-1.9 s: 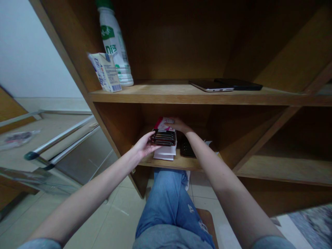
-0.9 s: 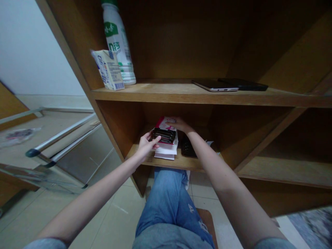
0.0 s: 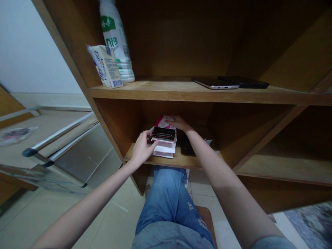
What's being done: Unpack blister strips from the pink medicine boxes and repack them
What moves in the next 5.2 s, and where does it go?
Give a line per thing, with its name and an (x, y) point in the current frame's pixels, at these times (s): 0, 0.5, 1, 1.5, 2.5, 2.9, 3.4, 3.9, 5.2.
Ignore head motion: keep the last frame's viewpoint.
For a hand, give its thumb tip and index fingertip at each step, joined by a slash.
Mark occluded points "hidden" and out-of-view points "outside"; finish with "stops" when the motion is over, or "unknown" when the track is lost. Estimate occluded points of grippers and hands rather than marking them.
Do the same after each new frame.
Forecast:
left hand: (158, 141)/(154, 134) (176, 143)/(172, 137) (154, 133)/(159, 128) (170, 134)/(166, 129) (161, 134)/(166, 128) (158, 132)/(160, 133) (162, 136)/(161, 132) (161, 132)/(161, 129) (163, 132)/(163, 133)
right hand: (165, 122)/(163, 118) (165, 122)/(164, 118) (166, 123)/(165, 119) (166, 123)/(164, 119) (175, 136)/(171, 130) (173, 133)/(171, 129) (175, 132)/(173, 131) stops

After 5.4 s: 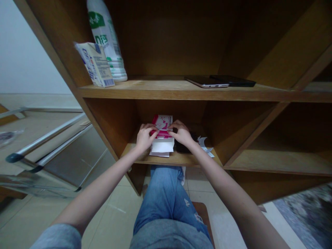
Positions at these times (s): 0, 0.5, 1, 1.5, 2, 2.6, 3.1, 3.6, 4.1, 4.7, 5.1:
pink and white medicine box: (163, 125) (163, 125) (163, 125) (161, 124) (133, 132) (135, 142) stops
stack of dark brown blister strips: (185, 141) (185, 141) (185, 141) (185, 141) (185, 141) (185, 141) (185, 141) (185, 141) (185, 141) (188, 140) (193, 140)
left hand: (158, 131)/(158, 132) (157, 130)/(158, 130) (157, 128)/(155, 126) (154, 125)/(155, 121) (126, 136)/(126, 131) (131, 147)/(131, 145) (135, 148)/(134, 143) (189, 165)/(180, 152) (191, 158)/(178, 148) (192, 158)/(181, 147) (190, 156)/(186, 151)
right hand: (169, 131)/(168, 130) (168, 132)/(166, 129) (168, 130)/(166, 129) (166, 128)/(165, 123) (132, 145)/(136, 132) (131, 154)/(141, 139) (140, 169)/(135, 163) (201, 144)/(202, 143) (196, 141)/(197, 139) (199, 139)/(200, 137) (205, 143)/(208, 139)

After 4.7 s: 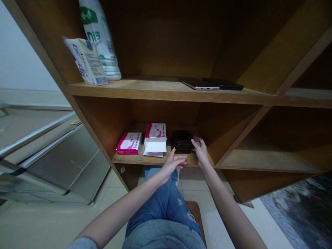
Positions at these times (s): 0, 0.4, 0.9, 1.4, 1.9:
stack of dark brown blister strips: (182, 140) (186, 140) (179, 160) (174, 165) (167, 168)
left hand: (185, 158)/(175, 147) (183, 155)/(179, 151) (178, 165)/(173, 158) (170, 173)/(166, 159) (164, 171)/(161, 159)
right hand: (192, 139)/(194, 138) (197, 143)/(201, 140) (192, 166)/(196, 158) (181, 172)/(185, 157) (177, 173)/(178, 163)

